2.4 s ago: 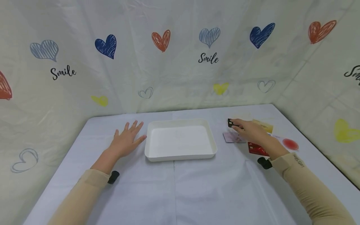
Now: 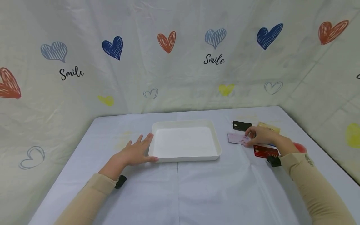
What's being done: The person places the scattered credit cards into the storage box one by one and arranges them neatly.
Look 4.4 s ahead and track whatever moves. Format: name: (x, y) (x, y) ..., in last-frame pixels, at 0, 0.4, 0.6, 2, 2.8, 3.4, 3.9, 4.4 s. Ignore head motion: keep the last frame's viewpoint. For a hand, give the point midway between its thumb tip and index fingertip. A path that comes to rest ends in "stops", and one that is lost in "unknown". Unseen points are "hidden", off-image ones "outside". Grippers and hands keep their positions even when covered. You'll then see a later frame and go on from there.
light pink patterned card: (239, 139) (237, 137) (237, 138) (235, 137) (229, 129) (217, 129) (207, 131) (196, 132)
right hand: (250, 141) (249, 140) (249, 140) (246, 138) (241, 129) (229, 130) (218, 132) (208, 133)

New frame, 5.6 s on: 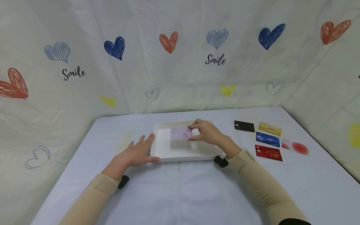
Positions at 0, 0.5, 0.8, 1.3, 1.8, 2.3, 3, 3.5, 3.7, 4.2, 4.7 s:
light pink patterned card: (181, 133) (176, 133) (178, 127) (174, 128) (170, 129) (167, 131) (167, 134) stops
right hand: (193, 135) (188, 133) (190, 129) (185, 128) (180, 129) (177, 131) (179, 137) (179, 138) (179, 137) (179, 136) (179, 132)

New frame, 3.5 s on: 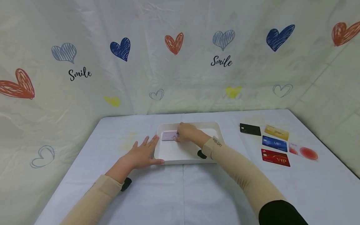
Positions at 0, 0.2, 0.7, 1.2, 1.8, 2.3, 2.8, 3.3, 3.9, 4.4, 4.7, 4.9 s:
right hand: (183, 139) (183, 139) (183, 138) (184, 133) (189, 128) (198, 122) (211, 117) (224, 115) (240, 118) (249, 120) (254, 122) (255, 123)

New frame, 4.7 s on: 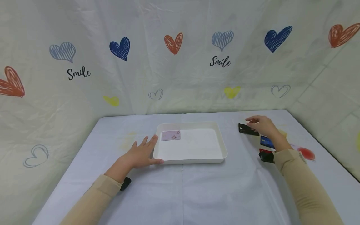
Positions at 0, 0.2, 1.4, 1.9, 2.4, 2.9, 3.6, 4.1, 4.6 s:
black credit card: (248, 129) (248, 129) hidden (250, 129) (250, 128) (250, 128) (249, 126) (247, 121) (242, 122)

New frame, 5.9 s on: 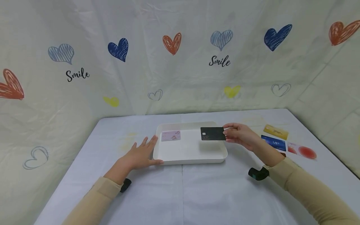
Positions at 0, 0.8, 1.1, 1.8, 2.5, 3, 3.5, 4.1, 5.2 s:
black credit card: (213, 134) (195, 136) (189, 136) (177, 141) (171, 146) stops
right hand: (228, 130) (211, 133) (205, 134) (192, 139) (185, 141) (185, 142) (184, 143) (183, 145) (183, 146)

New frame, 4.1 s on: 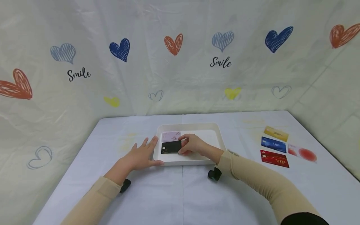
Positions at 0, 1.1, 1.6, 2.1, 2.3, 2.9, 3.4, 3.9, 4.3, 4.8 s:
right hand: (183, 146) (183, 146) (183, 147) (183, 147) (184, 147) (189, 146) (201, 140) (218, 130) (233, 122) (247, 121)

